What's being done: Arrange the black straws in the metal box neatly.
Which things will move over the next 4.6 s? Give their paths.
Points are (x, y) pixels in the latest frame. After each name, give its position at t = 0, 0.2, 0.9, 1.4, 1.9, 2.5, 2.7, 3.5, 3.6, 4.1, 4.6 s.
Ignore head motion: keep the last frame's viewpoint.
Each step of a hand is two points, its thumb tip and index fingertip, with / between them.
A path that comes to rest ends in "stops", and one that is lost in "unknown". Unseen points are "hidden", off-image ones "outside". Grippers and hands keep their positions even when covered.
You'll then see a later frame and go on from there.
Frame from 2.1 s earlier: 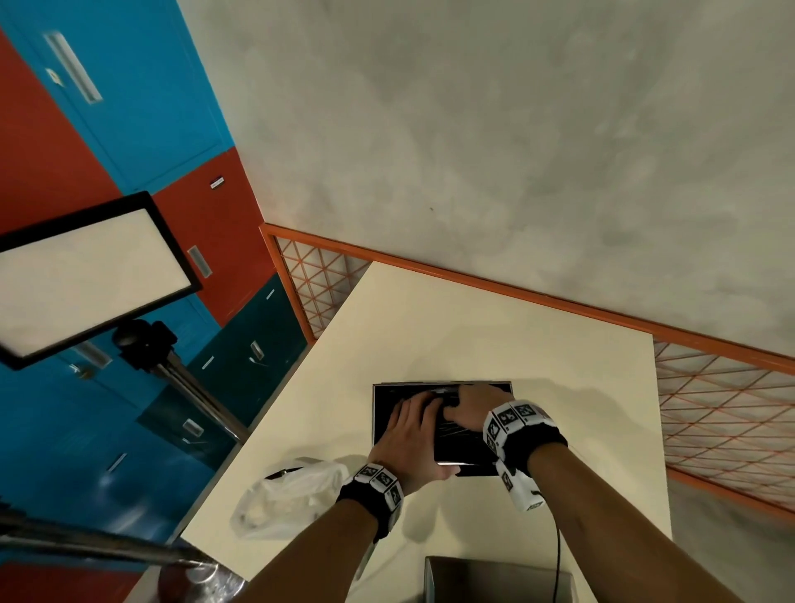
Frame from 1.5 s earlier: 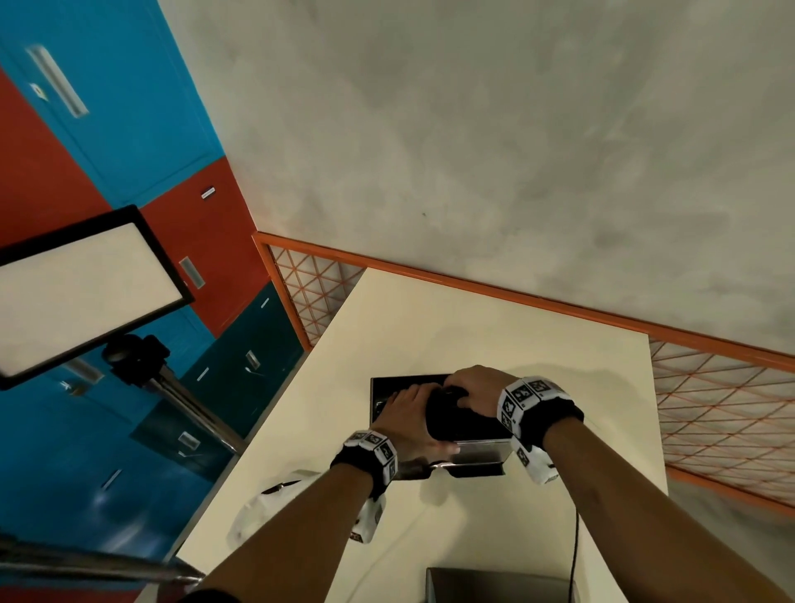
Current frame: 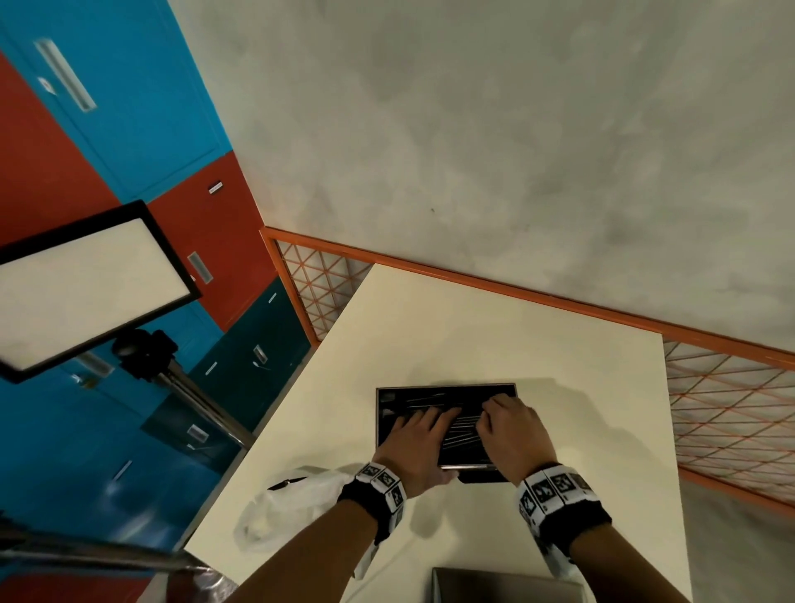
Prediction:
bunch of black straws: (451, 428) (449, 431) (452, 440) stops
left hand: (458, 473)/(456, 407) (456, 477)/(452, 421) (456, 485)/(447, 438) (463, 485)/(444, 413) (462, 489)/(443, 433) stops
right hand: (484, 410)/(483, 413) (462, 420)/(456, 411) (457, 419)/(459, 412) (449, 416)/(451, 417) (453, 415)/(457, 418) (452, 416)/(450, 403) (453, 414)/(453, 413) (454, 411)/(458, 423) (447, 411)/(457, 430) (455, 416)/(442, 421) (452, 418)/(424, 409)

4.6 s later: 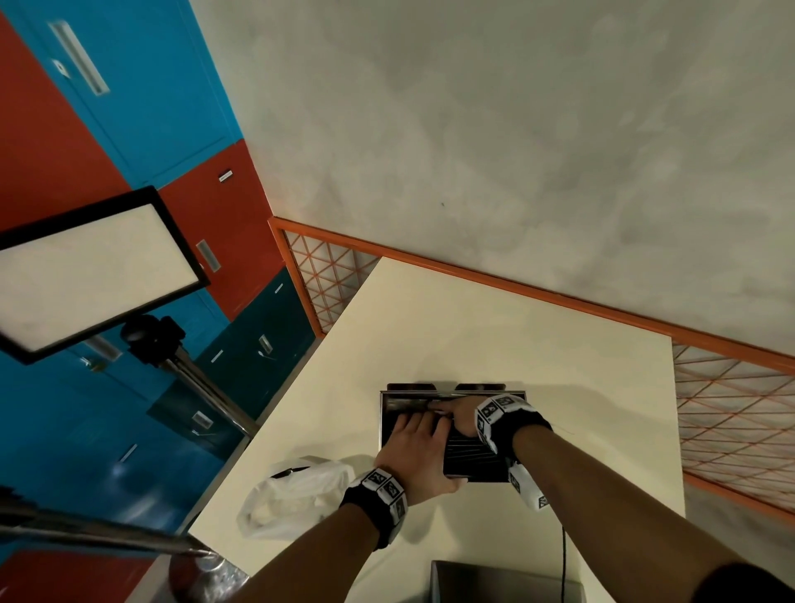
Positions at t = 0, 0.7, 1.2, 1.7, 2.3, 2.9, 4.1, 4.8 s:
right hand: (456, 414)/(429, 403) (457, 413)/(444, 418) (462, 411)/(463, 421) (468, 415)/(462, 414) (453, 414)/(454, 411) (456, 423)/(464, 434) (452, 414)/(450, 408) (460, 423)/(463, 414)

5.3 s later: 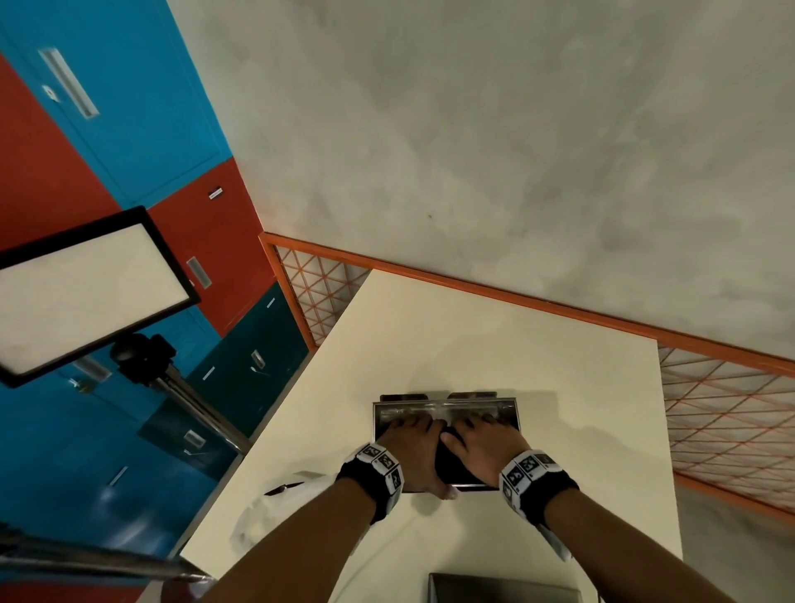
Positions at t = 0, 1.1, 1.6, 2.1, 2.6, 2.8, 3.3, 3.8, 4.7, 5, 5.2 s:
right hand: (444, 434)/(454, 427) (456, 510)/(452, 435) (453, 503)/(454, 445) (457, 489)/(456, 442) (455, 489)/(454, 441) (456, 494)/(456, 450) (456, 497)/(459, 453) (457, 487)/(455, 440) (461, 501)/(458, 457) stops

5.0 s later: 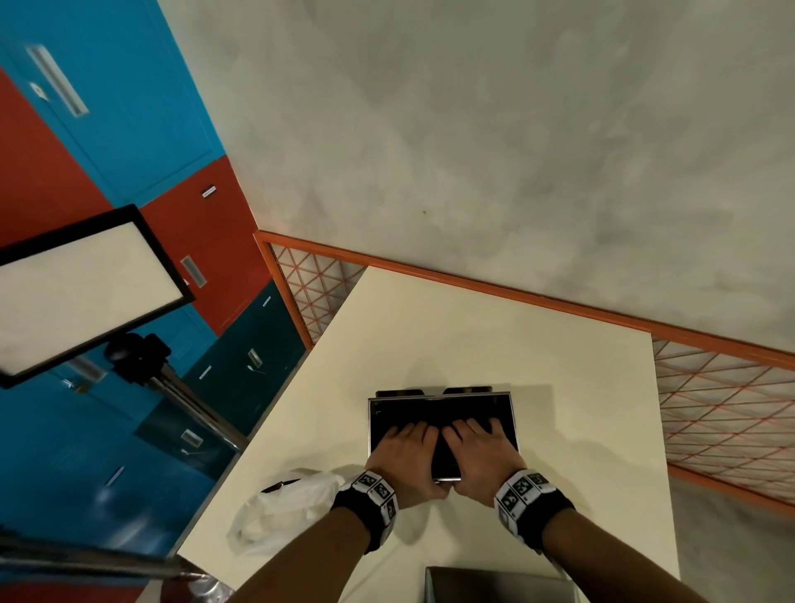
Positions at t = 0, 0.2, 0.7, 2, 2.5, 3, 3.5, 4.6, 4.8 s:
right hand: (457, 492)/(454, 448) (458, 495)/(454, 448) (452, 483)/(447, 433) (457, 486)/(454, 447) (456, 480)/(454, 442) (460, 483)/(456, 449) stops

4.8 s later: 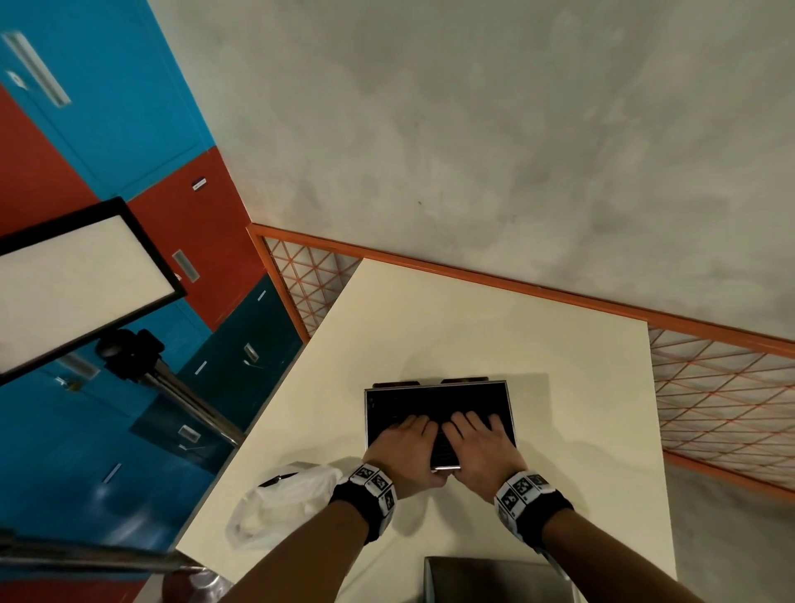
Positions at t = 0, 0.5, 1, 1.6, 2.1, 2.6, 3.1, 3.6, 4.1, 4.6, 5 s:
left hand: (445, 475)/(432, 438) (445, 472)/(432, 436) (448, 474)/(435, 437) (448, 472)/(436, 428) (445, 466)/(436, 429) (450, 466)/(435, 425) (448, 469)/(438, 431) (427, 468)/(424, 444) stops
right hand: (456, 476)/(453, 442) (453, 473)/(453, 443) (450, 467)/(453, 440) (456, 481)/(448, 436) (448, 457)/(447, 424) (453, 467)/(442, 422) (453, 464)/(452, 434) (452, 476)/(446, 438) (443, 473)/(439, 443) stops

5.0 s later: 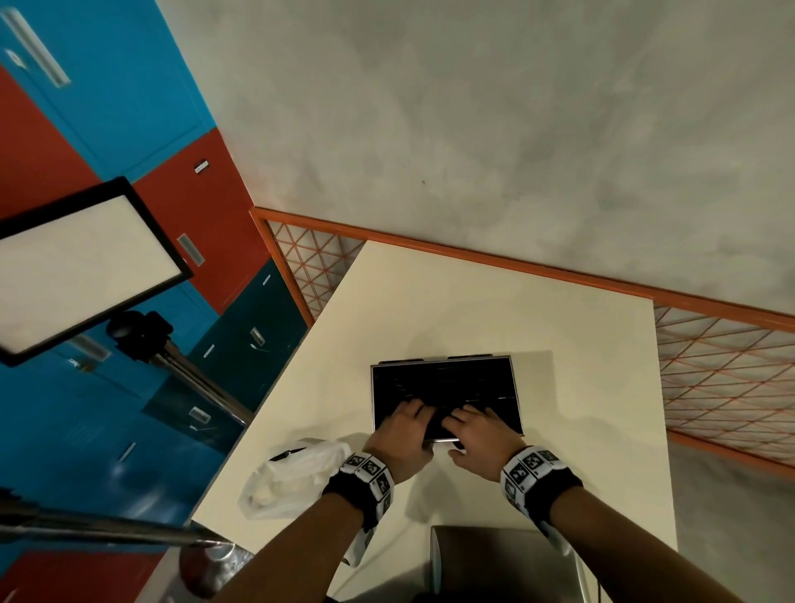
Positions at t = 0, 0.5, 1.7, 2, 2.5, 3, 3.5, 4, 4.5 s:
left hand: (429, 444)/(436, 411) (436, 446)/(438, 426) (431, 440)/(432, 422) (429, 440)/(429, 428) (431, 436)/(433, 409) (429, 446)/(431, 421) (430, 441)/(430, 420) (432, 458)/(431, 435) (434, 440)/(421, 438)
right hand: (448, 449)/(441, 422) (458, 441)/(448, 420) (462, 444)/(450, 423) (463, 440)/(447, 413) (458, 447)/(444, 430) (453, 458)/(442, 437) (461, 446)/(444, 425) (460, 465)/(445, 439) (462, 452)/(451, 438)

